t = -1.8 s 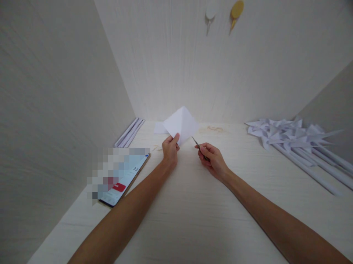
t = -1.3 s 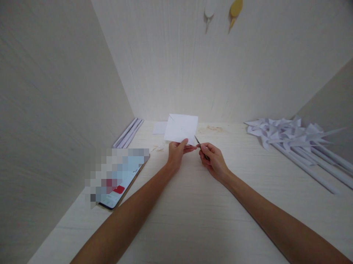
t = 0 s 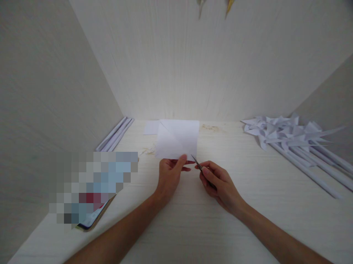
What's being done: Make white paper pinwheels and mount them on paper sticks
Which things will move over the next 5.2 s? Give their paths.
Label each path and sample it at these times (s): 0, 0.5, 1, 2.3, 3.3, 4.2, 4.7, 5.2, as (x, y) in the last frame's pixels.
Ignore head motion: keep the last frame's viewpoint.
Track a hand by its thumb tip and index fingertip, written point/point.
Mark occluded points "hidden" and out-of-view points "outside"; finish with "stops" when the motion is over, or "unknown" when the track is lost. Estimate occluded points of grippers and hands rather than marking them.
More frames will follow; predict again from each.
creased white paper square: (178, 139) (179, 139) (179, 139) (179, 140) (179, 142) (185, 146) stops
left hand: (189, 153)/(192, 159) (190, 155)/(192, 159) (190, 154)/(191, 158) (190, 156)/(192, 158) (187, 154)/(186, 154) (193, 159)/(192, 156) stops
right hand: (201, 167)/(199, 171) (200, 167)/(199, 170) (200, 167)/(199, 171) (200, 168)/(201, 173) (200, 169)/(202, 175) (202, 167)/(204, 164) (202, 167)/(206, 165) (202, 168)/(207, 166)

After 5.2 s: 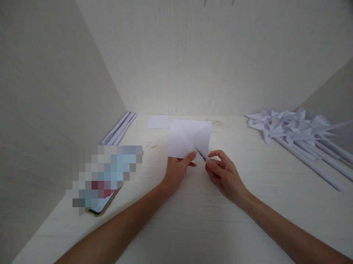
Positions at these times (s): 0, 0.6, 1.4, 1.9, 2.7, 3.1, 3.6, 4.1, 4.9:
creased white paper square: (189, 139) (186, 136) (194, 140) (195, 141) (179, 135) (191, 141) (179, 141) (186, 144) (191, 145)
small metal thread snips: (205, 159) (204, 159) (205, 158) (205, 158) (210, 156) (219, 157) (215, 159) (217, 159) (220, 158)
left hand: (197, 152)/(195, 149) (195, 148)/(192, 146) (200, 154)/(198, 152) (201, 154)/(198, 153) (190, 146)/(190, 147) (200, 154)/(199, 155) (194, 150)/(189, 148) (200, 155)/(196, 158) (202, 158)/(199, 164)
right hand: (206, 159)/(211, 158) (206, 159)/(211, 158) (206, 158)/(212, 158) (207, 158)/(214, 159) (207, 160)/(210, 156) (204, 159)/(208, 168) (201, 162)/(200, 167) (199, 163)/(203, 168) (200, 164)/(208, 168)

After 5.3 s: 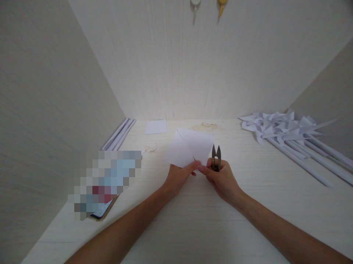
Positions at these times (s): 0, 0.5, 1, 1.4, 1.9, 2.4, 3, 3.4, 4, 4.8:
creased white paper square: (190, 149) (164, 144) (170, 145) (171, 146) (166, 145) (189, 148) (200, 139) (194, 152) (178, 148) (185, 146)
small metal thread snips: (216, 159) (199, 165) (197, 165) (197, 164) (199, 163) (215, 163) (227, 155) (219, 158) (213, 160) (214, 160)
left hand: (199, 162)/(197, 162) (179, 147)/(182, 150) (185, 150)/(189, 153) (187, 150)/(190, 154) (183, 149)/(183, 149) (187, 150)/(184, 151) (199, 158)/(199, 162) (203, 164)/(200, 161) (191, 154)/(187, 153) (197, 158)/(192, 163)
right hand: (197, 169)/(209, 172) (198, 163)/(191, 169) (195, 165)/(194, 173) (195, 165)/(195, 174) (194, 166)/(196, 170) (198, 166)/(205, 172) (210, 155)/(217, 165) (206, 162)/(215, 171) (198, 166)/(198, 169) (198, 163)/(201, 169)

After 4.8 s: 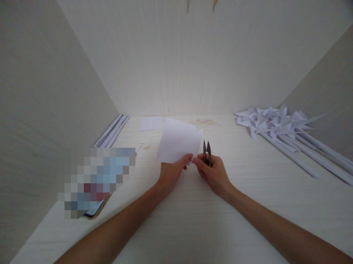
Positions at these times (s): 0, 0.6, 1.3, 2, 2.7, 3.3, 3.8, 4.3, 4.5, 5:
creased white paper square: (179, 142) (167, 144) (163, 143) (162, 142) (194, 153) (191, 152) (178, 144) (179, 146) stops
small metal thread snips: (207, 155) (202, 159) (191, 160) (201, 157) (225, 150) (223, 149) (203, 159) (207, 156) stops
left hand: (191, 154)/(186, 158) (183, 148)/(181, 150) (180, 145)/(180, 145) (178, 145)/(175, 146) (192, 154)/(190, 159) (193, 154)/(192, 153) (190, 152)/(184, 150) (191, 155)/(187, 155) (192, 155)/(189, 156) (193, 155)/(191, 157)
right hand: (192, 159)/(195, 165) (198, 152)/(192, 161) (190, 160)/(189, 170) (189, 160)/(193, 163) (208, 148)/(211, 153) (208, 151)/(213, 156) (190, 163)/(195, 168) (191, 165)/(196, 167) (191, 161)/(199, 168) (194, 159)/(201, 166)

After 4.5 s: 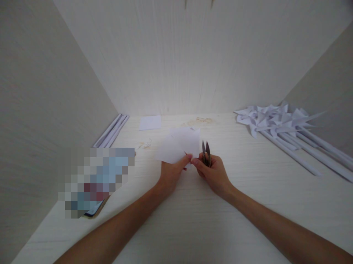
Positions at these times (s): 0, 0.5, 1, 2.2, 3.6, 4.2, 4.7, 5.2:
creased white paper square: (179, 146) (180, 146) (161, 141) (166, 142) (182, 141) (182, 144) (179, 140) (161, 138)
small metal thread snips: (206, 154) (206, 154) (190, 157) (191, 158) (217, 146) (205, 155) (205, 153) (188, 162)
left hand: (191, 154)/(188, 155) (192, 154)/(190, 156) (176, 143)/(176, 144) (181, 146)/(181, 148) (192, 152)/(188, 147) (191, 153)/(186, 154) (192, 153)/(189, 152) (176, 142)/(173, 142)
right hand: (189, 159)/(198, 167) (193, 157)/(200, 165) (190, 157)/(187, 166) (191, 158)/(189, 167) (201, 150)/(201, 153) (187, 162)/(198, 168) (190, 159)/(196, 162) (186, 161)/(183, 170)

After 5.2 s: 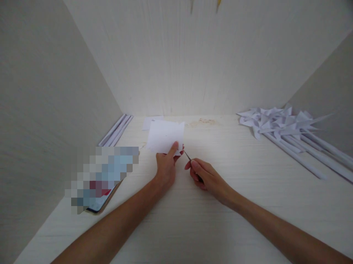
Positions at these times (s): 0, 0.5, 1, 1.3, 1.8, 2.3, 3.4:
small metal thread snips: (191, 161) (191, 161) (191, 158) (191, 158) (191, 158) (191, 158) (196, 125)
right hand: (190, 160)/(187, 169) (189, 161)/(189, 170) (190, 160)/(190, 168) (190, 159)/(189, 168) (190, 159)/(188, 169) (189, 160)/(191, 169) (196, 125)/(197, 125)

